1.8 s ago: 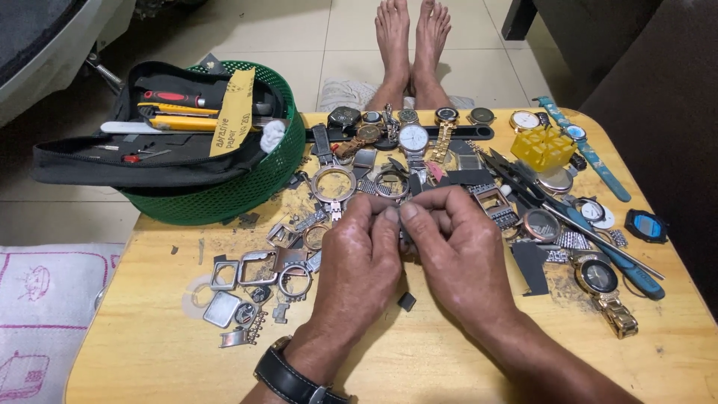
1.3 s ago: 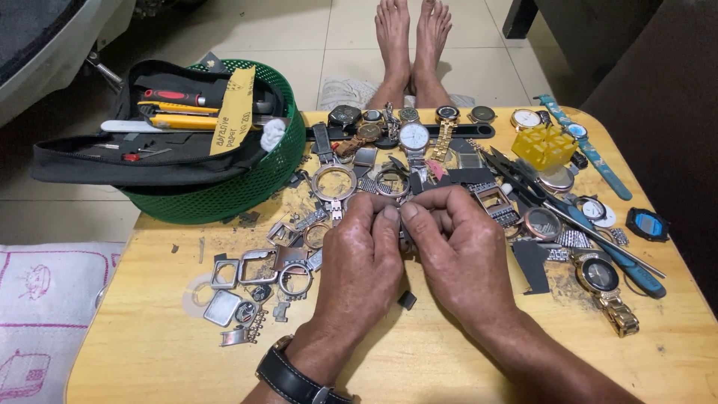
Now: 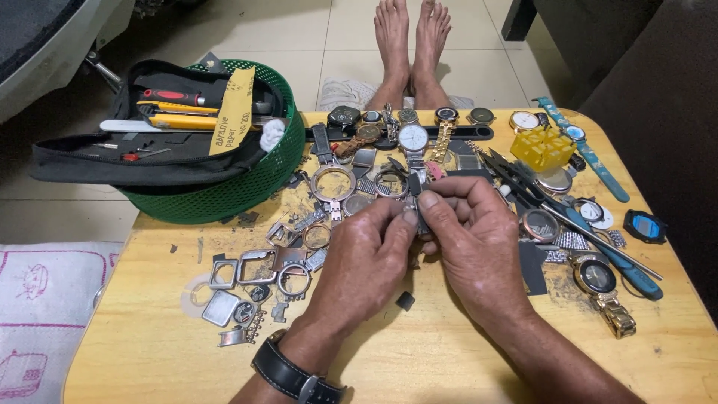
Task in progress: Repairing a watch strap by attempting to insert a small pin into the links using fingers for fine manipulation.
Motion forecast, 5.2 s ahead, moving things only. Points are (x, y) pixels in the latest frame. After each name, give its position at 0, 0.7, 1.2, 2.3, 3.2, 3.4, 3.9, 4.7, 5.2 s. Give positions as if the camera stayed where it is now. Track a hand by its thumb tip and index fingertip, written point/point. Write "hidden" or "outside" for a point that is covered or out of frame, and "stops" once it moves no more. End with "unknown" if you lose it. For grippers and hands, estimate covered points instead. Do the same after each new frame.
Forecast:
left hand: (410, 222)/(415, 235) (407, 211)/(410, 238) (405, 209)/(416, 238) (399, 206)/(413, 230) (404, 212)/(412, 239) (404, 212)/(412, 237) (404, 211)/(415, 234) (399, 217)/(410, 212) (409, 224)/(410, 202)
right hand: (425, 208)/(428, 190) (419, 212)/(421, 204) (422, 204)/(424, 198) (413, 215)/(415, 207) (419, 208)/(420, 202) (422, 205)/(422, 200) (419, 207)/(421, 200) (416, 220)/(421, 199) (421, 213)/(425, 198)

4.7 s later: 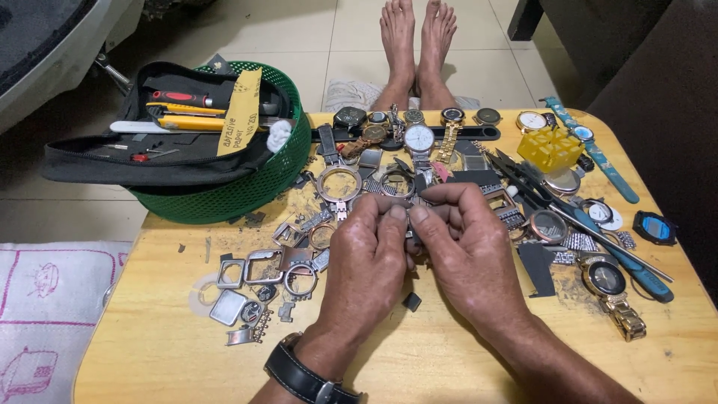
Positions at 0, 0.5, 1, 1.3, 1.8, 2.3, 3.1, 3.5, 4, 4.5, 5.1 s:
left hand: (401, 217)/(412, 212) (411, 224)/(412, 203) (406, 221)/(405, 197) (404, 220)/(408, 203) (404, 218)/(407, 206) (410, 223)/(416, 228) (397, 215)/(409, 214) (399, 214)/(407, 213) (399, 214)/(405, 212) (400, 215)/(407, 215) (401, 217)/(410, 218)
right hand: (418, 221)/(423, 199) (423, 213)/(427, 199) (419, 212)/(424, 206) (417, 217)/(421, 210) (421, 212)/(423, 204) (422, 212)/(425, 200) (411, 218)/(412, 212) (412, 216)/(415, 211) (410, 215)/(414, 209) (416, 210)/(418, 207) (421, 208)/(424, 204)

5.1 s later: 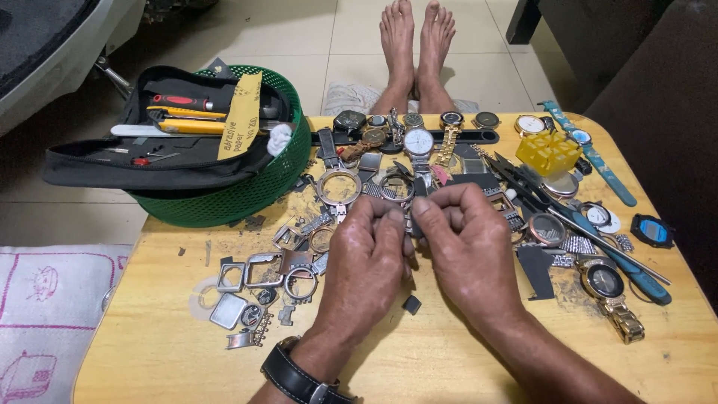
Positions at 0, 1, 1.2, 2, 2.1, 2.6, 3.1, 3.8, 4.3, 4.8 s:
small silver metal watch piece: (407, 222) (405, 221) (401, 221) (406, 223) (406, 222) (426, 230) (416, 225) (412, 226) stops
folded dark abrasive paper strip: (418, 206) (418, 206) (433, 205) (417, 209) (417, 209) (423, 198) (421, 202) (420, 204) stops
left hand: (401, 220)/(409, 221) (396, 216)/(406, 219) (394, 214)/(404, 213) (400, 217)/(408, 217) (401, 218)/(408, 217) (420, 235)/(423, 235) (414, 232)/(424, 215) (406, 218)/(411, 218) (404, 214)/(413, 218) (403, 217)/(408, 212)
right hand: (420, 211)/(424, 207) (418, 215)/(422, 214) (439, 201)/(446, 196) (417, 220)/(420, 212) (417, 220)/(420, 205) (433, 204)/(439, 191) (423, 213)/(432, 195) (421, 215)/(425, 203) (417, 220)/(422, 205) (415, 222)/(414, 208)

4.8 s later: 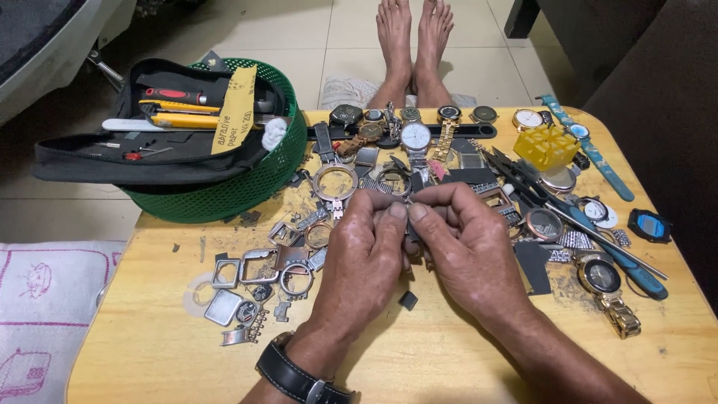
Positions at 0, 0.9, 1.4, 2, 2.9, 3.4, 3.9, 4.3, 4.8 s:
left hand: (401, 213)/(407, 208) (407, 218)/(412, 207) (409, 219)/(410, 207) (412, 224)/(412, 212) (406, 220)/(408, 208) (406, 220)/(408, 208) (405, 220)/(407, 207) (402, 216)/(405, 206) (399, 214)/(403, 203)
right hand: (414, 219)/(413, 204) (419, 217)/(422, 200) (422, 216)/(427, 197) (424, 215)/(431, 193) (419, 216)/(424, 200) (420, 213)/(426, 195) (421, 211)/(428, 191) (415, 218)/(421, 199) (414, 221)/(421, 201)

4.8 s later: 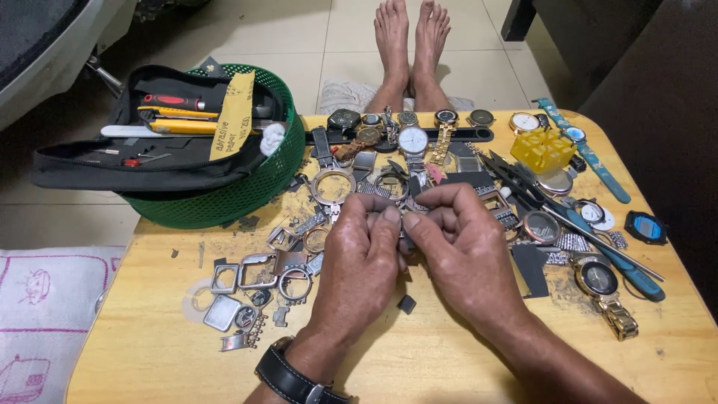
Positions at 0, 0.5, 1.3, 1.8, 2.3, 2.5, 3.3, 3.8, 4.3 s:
small silver metal watch piece: (402, 226) (404, 224) (404, 225) (411, 222) (419, 229) (421, 231) (415, 227) (413, 225) (420, 233)
left hand: (396, 218)/(399, 207) (398, 218)/(402, 210) (397, 217)/(401, 207) (406, 220)/(402, 201) (417, 232)/(417, 233) stops
right hand: (411, 225)/(418, 205) (413, 224)/(420, 203) (412, 222)/(421, 201) (420, 217)/(425, 197) (427, 210)/(432, 192) (426, 209)/(432, 193) (424, 210)/(430, 195) (423, 212)/(434, 194) (426, 207)/(433, 191)

